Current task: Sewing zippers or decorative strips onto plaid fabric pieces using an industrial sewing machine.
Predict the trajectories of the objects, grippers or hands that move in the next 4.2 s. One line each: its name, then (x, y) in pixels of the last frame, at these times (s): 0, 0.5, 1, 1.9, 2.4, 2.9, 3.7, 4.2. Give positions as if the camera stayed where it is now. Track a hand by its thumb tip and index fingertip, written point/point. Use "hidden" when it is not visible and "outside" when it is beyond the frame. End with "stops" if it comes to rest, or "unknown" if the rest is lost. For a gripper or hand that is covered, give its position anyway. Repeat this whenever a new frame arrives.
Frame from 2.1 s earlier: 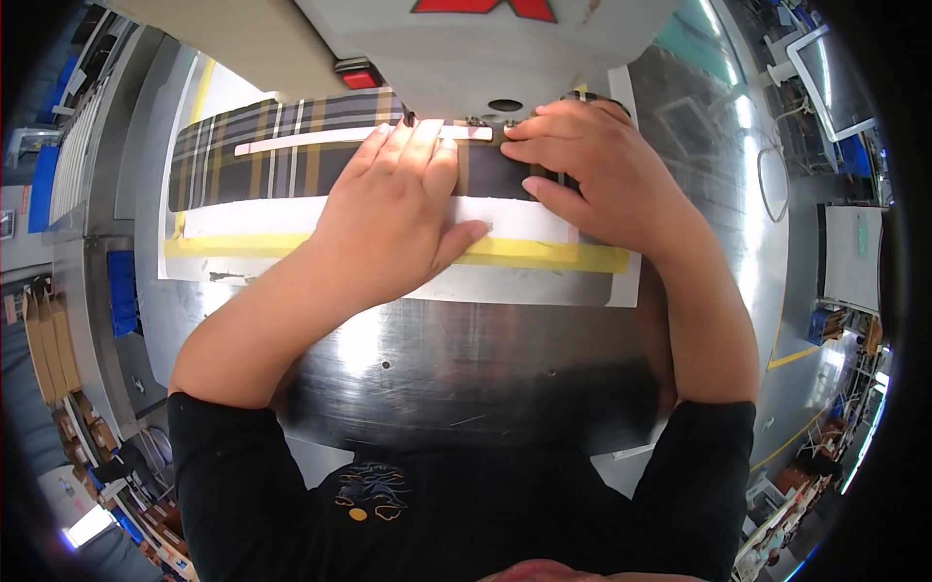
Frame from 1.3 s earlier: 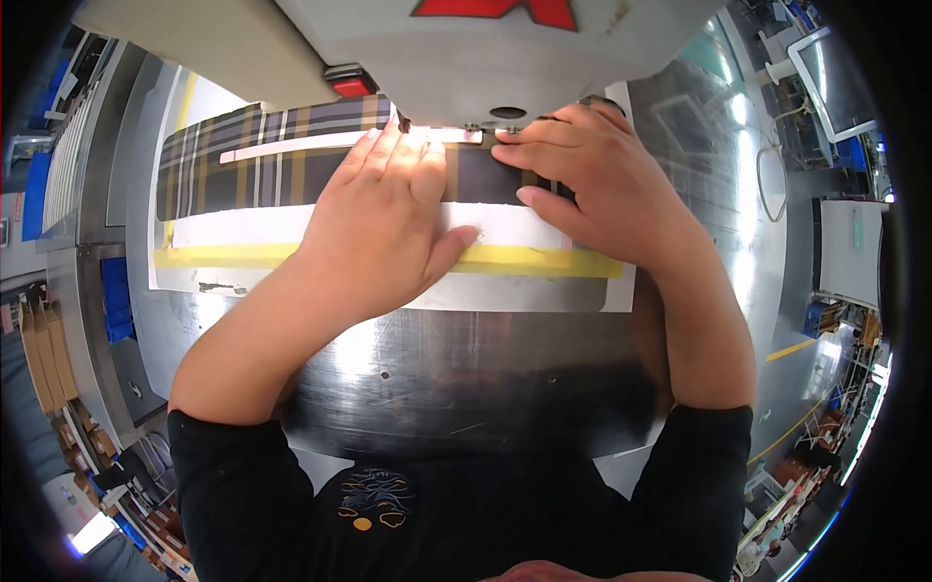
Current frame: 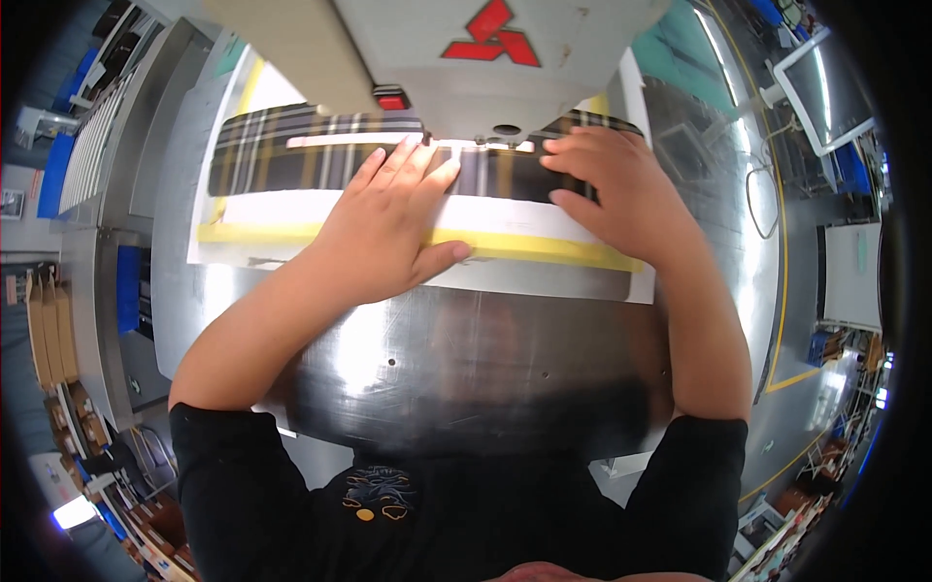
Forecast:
plaid fabric piece with slot: (411, 150) (511, 162) (551, 172) (527, 372) stops
left hand: (459, 239)/(445, 160) (301, 231)/(296, 173) (317, 196)/(318, 190) (273, 277)/(277, 268) (301, 246)/(299, 243) (309, 263)/(306, 258) (287, 261)/(286, 246) (292, 250)/(286, 231)
right hand: (564, 198)/(552, 162) (670, 237)/(663, 199) (707, 249)/(708, 224) unknown

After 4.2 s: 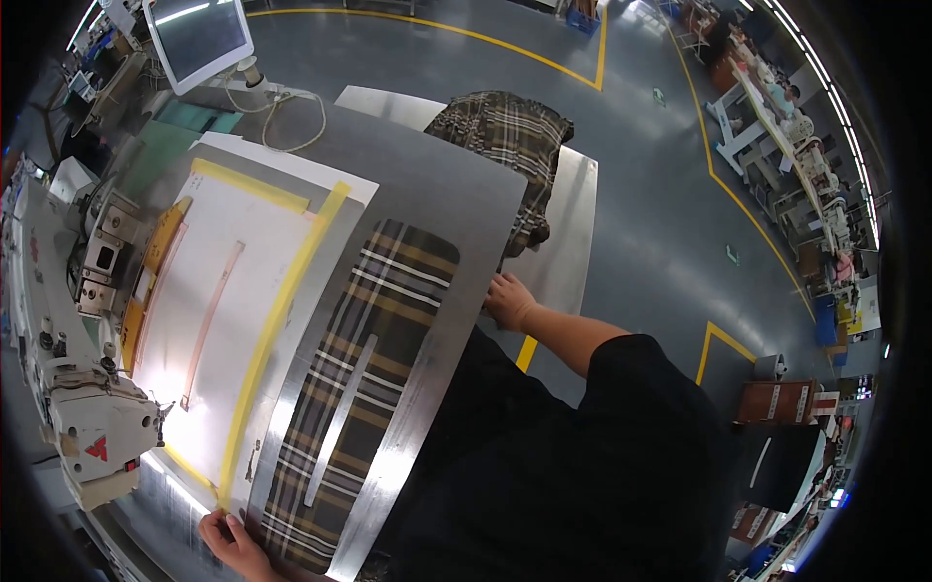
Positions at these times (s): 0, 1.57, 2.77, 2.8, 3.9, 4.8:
plaid fabric piece with slot: hidden (509, 135) (282, 309) (275, 310) (220, 361) (217, 335)
left hand: (229, 514)/(219, 510) (231, 513)/(226, 507) (187, 477)/(204, 437) (198, 460)/(208, 433) (183, 480)/(189, 485) (238, 424)/(193, 404)
right hand: (492, 306)/(476, 290) (536, 127)/(539, 146) (253, 495)/(242, 465) (260, 495)/(247, 466) (270, 198)/(277, 191) (297, 171)/(308, 169)

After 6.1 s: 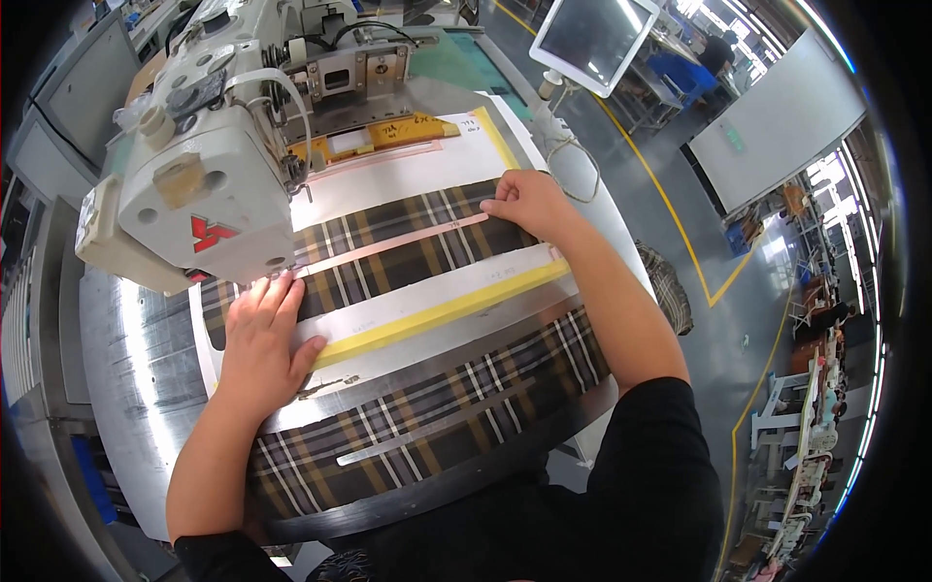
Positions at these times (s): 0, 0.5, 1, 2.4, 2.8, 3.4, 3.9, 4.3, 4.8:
plaid fabric piece with slot: (390, 244) (387, 245) (386, 245) (386, 242) (384, 248) (380, 247) (382, 243) (372, 246) (367, 246)
right hand: (483, 211)/(504, 207) (497, 228)/(505, 207) (487, 211)/(496, 199) (343, 296)/(332, 272) (345, 297)/(334, 274) (354, 297)/(336, 274) (357, 292)/(340, 269) (358, 293)/(335, 261) (364, 298)/(336, 259)

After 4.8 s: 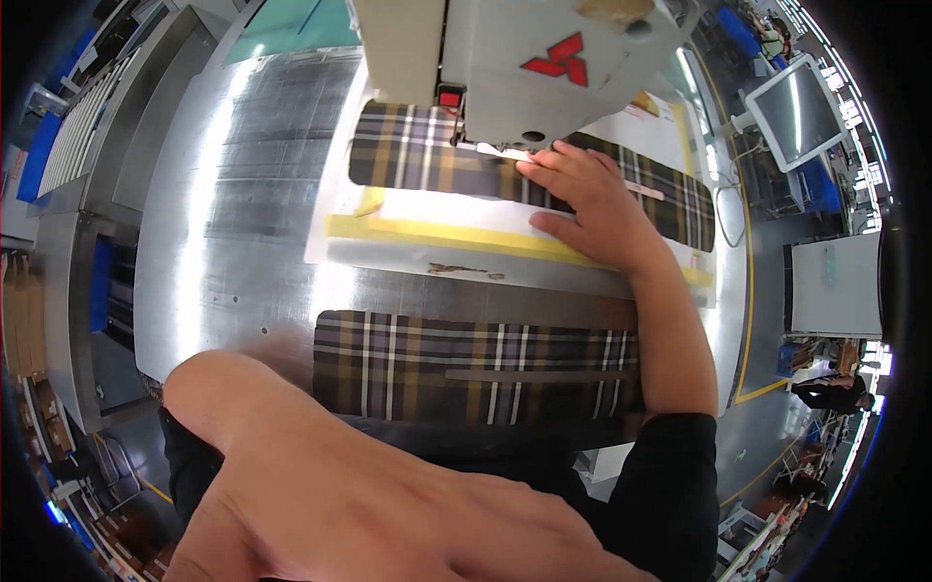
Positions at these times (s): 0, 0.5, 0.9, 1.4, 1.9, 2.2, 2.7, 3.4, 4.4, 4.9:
plaid fabric piece with slot: (565, 172) (472, 163) (403, 152) (402, 153) (406, 153) (408, 150) (407, 152) (411, 146) (427, 147) (540, 166)
right hand: (536, 218)/(526, 167) (530, 229)/(521, 170) (542, 227)/(533, 172) (532, 220)/(526, 174) (521, 228)/(515, 180) (519, 231)/(513, 180) (521, 235)/(514, 180) (519, 231)/(516, 178) (583, 222)/(579, 180) (656, 250)/(656, 213)

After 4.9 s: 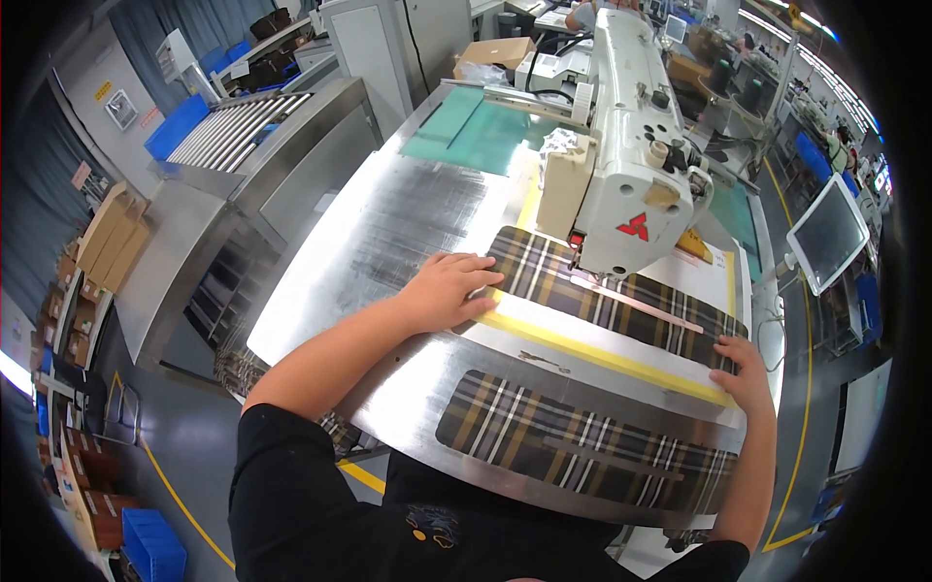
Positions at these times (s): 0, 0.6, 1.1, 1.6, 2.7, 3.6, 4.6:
plaid fabric piece with slot: (635, 303) (641, 314) (607, 456) (597, 464) stops
plaid fabric piece with slot: hidden hidden hidden hidden (600, 440) (662, 313) (609, 334)
left hand: (487, 305)/(492, 277) (515, 290)/(511, 288) (414, 430)/(429, 413) (446, 321)/(444, 313) (585, 394)/(632, 358) (466, 270)/(473, 261) (477, 259)/(478, 243)
right hand: (713, 380)/(718, 348) (732, 364)/(735, 358) (724, 489)/(730, 476) (662, 514)/(666, 519) (635, 422)/(647, 400) (744, 366)/(746, 356) (718, 362)/(726, 358)

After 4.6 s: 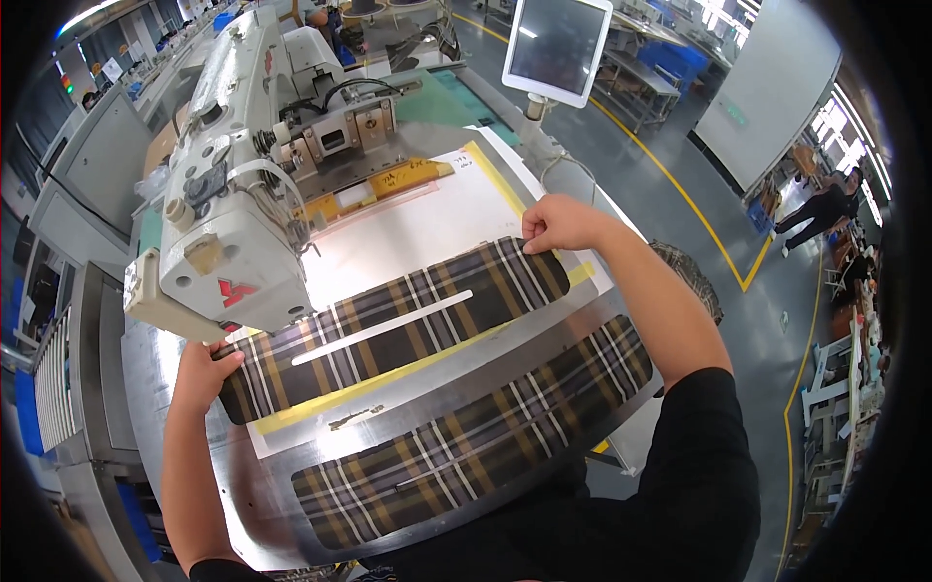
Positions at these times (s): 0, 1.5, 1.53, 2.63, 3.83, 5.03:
plaid fabric piece with slot: (390, 327) (401, 286) (403, 286) (401, 286) (387, 294) (390, 294)
left hand: (239, 359)/(231, 345) (346, 379)/(323, 325) (346, 379)/(324, 325) (351, 373)/(320, 324) (359, 369)/(329, 323) (346, 375)/(322, 335)
right hand: (529, 250)/(535, 240) (481, 238)/(505, 226) (483, 240)/(506, 227) (508, 241)/(512, 221) (389, 277)/(383, 257) (369, 334)/(352, 317)

